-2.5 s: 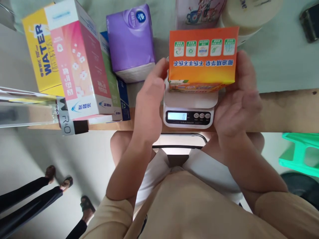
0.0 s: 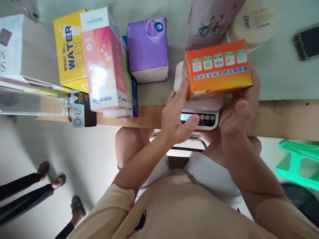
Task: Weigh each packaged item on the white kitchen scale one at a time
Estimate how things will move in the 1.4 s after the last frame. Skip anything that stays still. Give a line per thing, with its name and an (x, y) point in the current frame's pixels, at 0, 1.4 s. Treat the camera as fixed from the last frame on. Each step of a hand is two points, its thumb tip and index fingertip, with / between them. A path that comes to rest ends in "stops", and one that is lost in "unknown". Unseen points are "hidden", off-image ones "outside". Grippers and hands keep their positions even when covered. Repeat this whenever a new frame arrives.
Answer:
orange soap box: (217, 69) (146, 99)
left hand: (194, 117)/(193, 81) (187, 148)/(150, 119)
right hand: (240, 107)/(245, 62) (160, 104)/(159, 81)

